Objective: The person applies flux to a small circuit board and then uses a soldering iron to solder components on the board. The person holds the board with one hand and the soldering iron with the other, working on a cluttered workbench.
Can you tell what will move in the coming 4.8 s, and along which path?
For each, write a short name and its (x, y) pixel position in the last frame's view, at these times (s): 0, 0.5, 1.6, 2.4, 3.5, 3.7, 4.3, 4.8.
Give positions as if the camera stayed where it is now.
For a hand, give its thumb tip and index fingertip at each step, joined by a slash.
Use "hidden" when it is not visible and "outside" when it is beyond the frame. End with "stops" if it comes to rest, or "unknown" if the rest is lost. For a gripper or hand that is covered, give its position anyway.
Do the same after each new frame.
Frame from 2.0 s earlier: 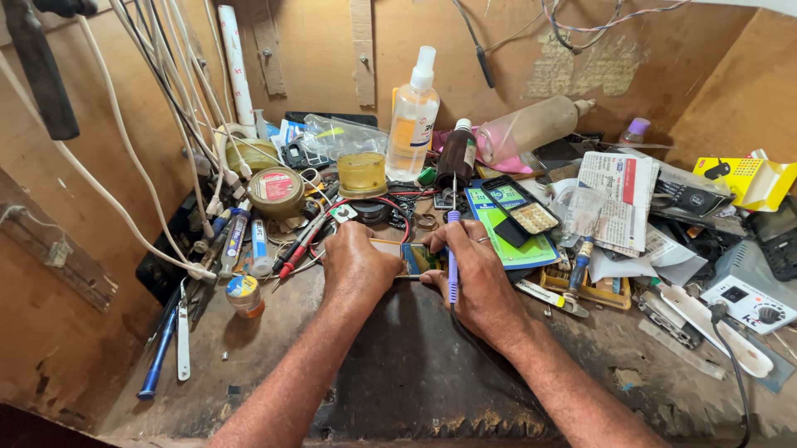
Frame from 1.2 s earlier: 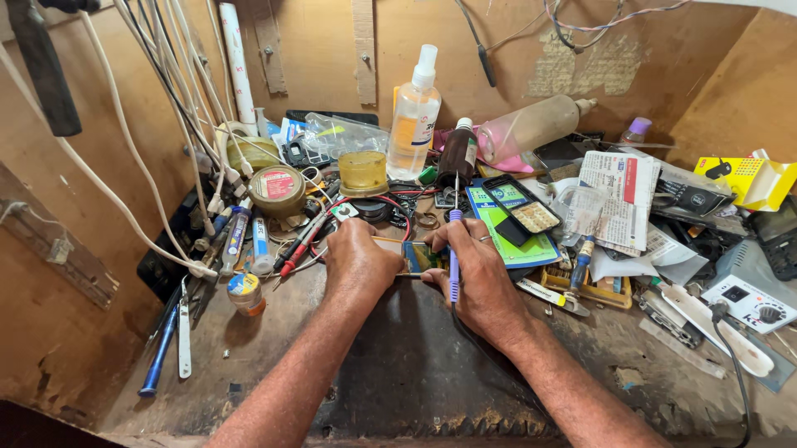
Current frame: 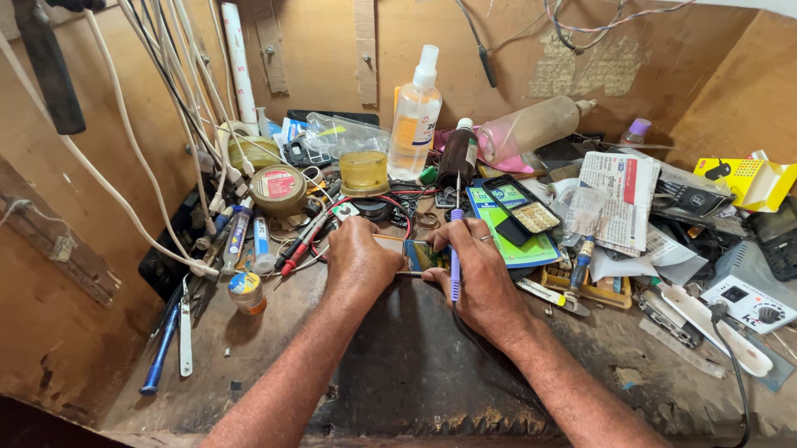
small white phone display panel: (387, 244) (387, 244) (388, 241) (388, 236) (386, 242) (387, 242) (386, 245) (361, 238)
left hand: (397, 259)/(376, 234) (401, 262)/(375, 236) (400, 260)/(376, 241) (405, 257)/(377, 241) (398, 260)/(376, 242) (398, 261)/(375, 239) (399, 259)/(376, 236) (381, 251)/(365, 240)
right hand: (426, 277)/(438, 240) (425, 277)/(439, 241) (426, 278)/(439, 240) (428, 274)/(439, 240) (430, 276)/(437, 239) (431, 275)/(438, 239) (431, 276)/(441, 241) (436, 265)/(442, 231)

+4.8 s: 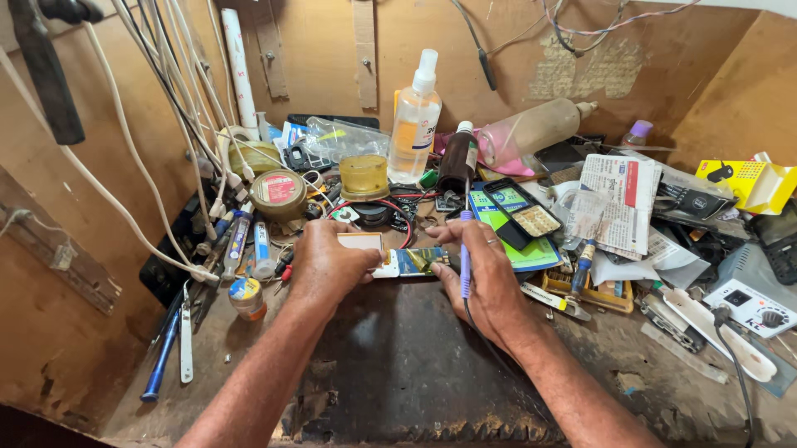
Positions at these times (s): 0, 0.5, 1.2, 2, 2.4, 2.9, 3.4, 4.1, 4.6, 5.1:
small white phone display panel: (361, 243) (375, 244) (385, 246) (382, 246) (382, 245) (382, 244) (383, 248) (383, 247) (318, 187) (325, 215)
left hand: (381, 255)/(365, 244) (392, 262)/(364, 250) (400, 266)/(374, 259) (400, 266)/(371, 258) (399, 266)/(374, 258) (400, 266)/(374, 259) (401, 267)/(373, 258) (400, 268)/(375, 260) (346, 204)/(336, 194) (351, 228)/(344, 217)

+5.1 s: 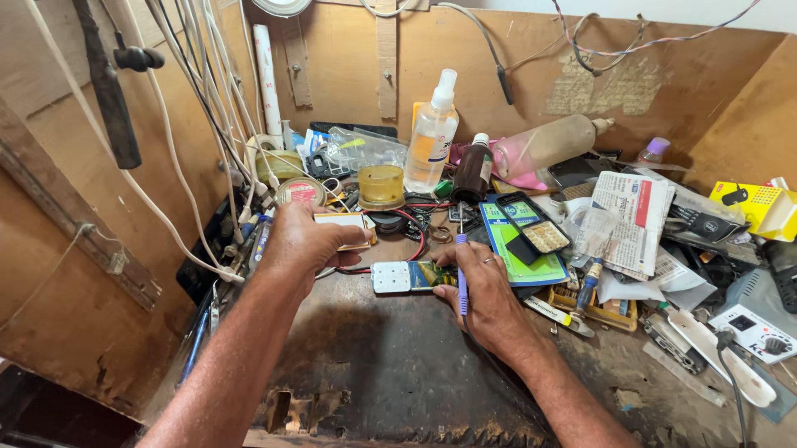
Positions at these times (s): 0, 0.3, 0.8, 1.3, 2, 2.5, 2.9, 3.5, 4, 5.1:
small white phone display panel: (341, 224) (343, 235) (369, 261) (385, 265) (387, 269) stops
left hand: (365, 237)/(358, 227) (368, 246)/(360, 239) (387, 275)/(371, 259) (402, 290)/(374, 254) (402, 291)/(382, 278) (401, 291)/(377, 268) (400, 290)/(378, 268) (403, 291)/(379, 270) (404, 292)/(377, 266) (404, 290)/(374, 259)
right hand: (436, 292)/(440, 257) (430, 302)/(438, 267) (442, 287)/(449, 262) (431, 305)/(441, 273) (432, 310)/(445, 271) stops

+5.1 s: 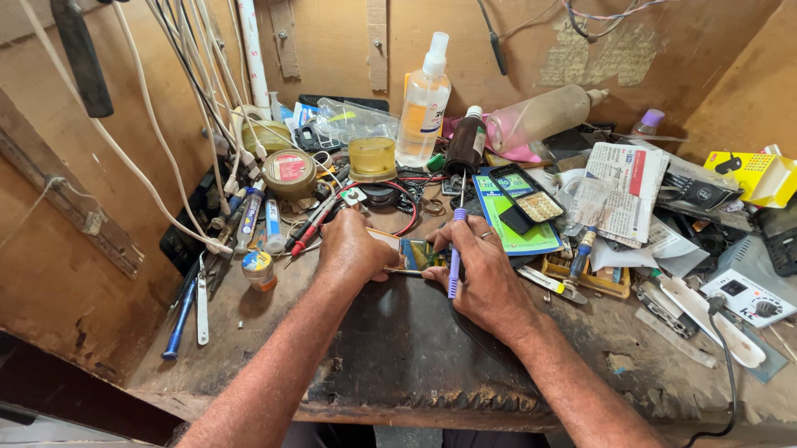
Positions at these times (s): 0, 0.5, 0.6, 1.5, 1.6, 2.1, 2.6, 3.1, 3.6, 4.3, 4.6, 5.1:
purple soldering iron: (455, 251) (454, 250) (454, 250) (511, 235) (509, 241) (491, 267) (485, 272) stops
right hand: (424, 276)/(439, 239) (425, 275)/(440, 241) (426, 275)/(440, 241) (505, 219)/(477, 201) (514, 224)/(481, 207) (476, 269)/(467, 260) (470, 274)/(463, 265) stops

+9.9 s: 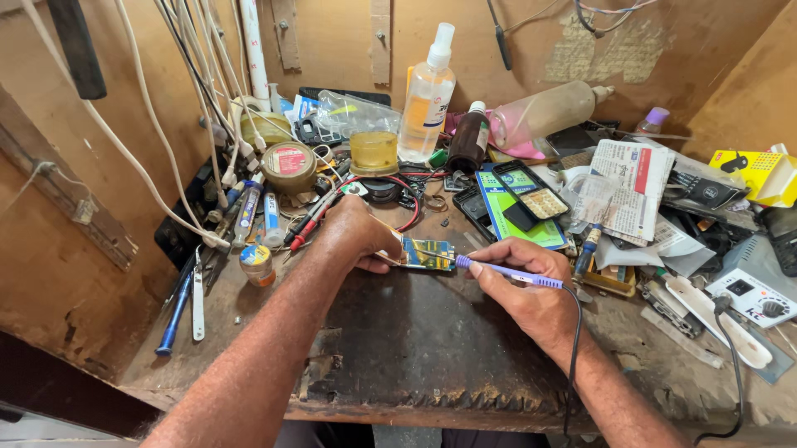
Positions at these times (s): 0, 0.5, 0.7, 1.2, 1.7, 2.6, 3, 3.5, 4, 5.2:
purple soldering iron: (496, 270) (499, 267) (500, 267) (502, 263) (500, 261) (501, 256) (485, 250) (482, 254) (478, 260) (475, 262)
small phone circuit board: (422, 254) (419, 256) (416, 254) (417, 255) (419, 255) (406, 223) (406, 226) stops
small white phone display panel: hidden (385, 239) (382, 246) (383, 252) (384, 260) (380, 239) stops
left hand: (401, 254)/(380, 236) (396, 247)/(371, 241) (377, 238)/(355, 224) (399, 277)/(398, 235) (404, 280)/(394, 242) (399, 250)/(386, 213) (399, 250)/(386, 211) (396, 249)/(387, 211) (397, 240)/(391, 213) (397, 239)/(392, 214)
right hand: (477, 272)/(471, 261) (482, 267)/(476, 258) (484, 264)/(478, 256) (487, 258)/(481, 250) (488, 255)/(475, 242) (489, 252)/(478, 237) (468, 252)/(463, 239) (465, 256)/(460, 247) (457, 262)/(455, 254) (455, 263)/(453, 254)

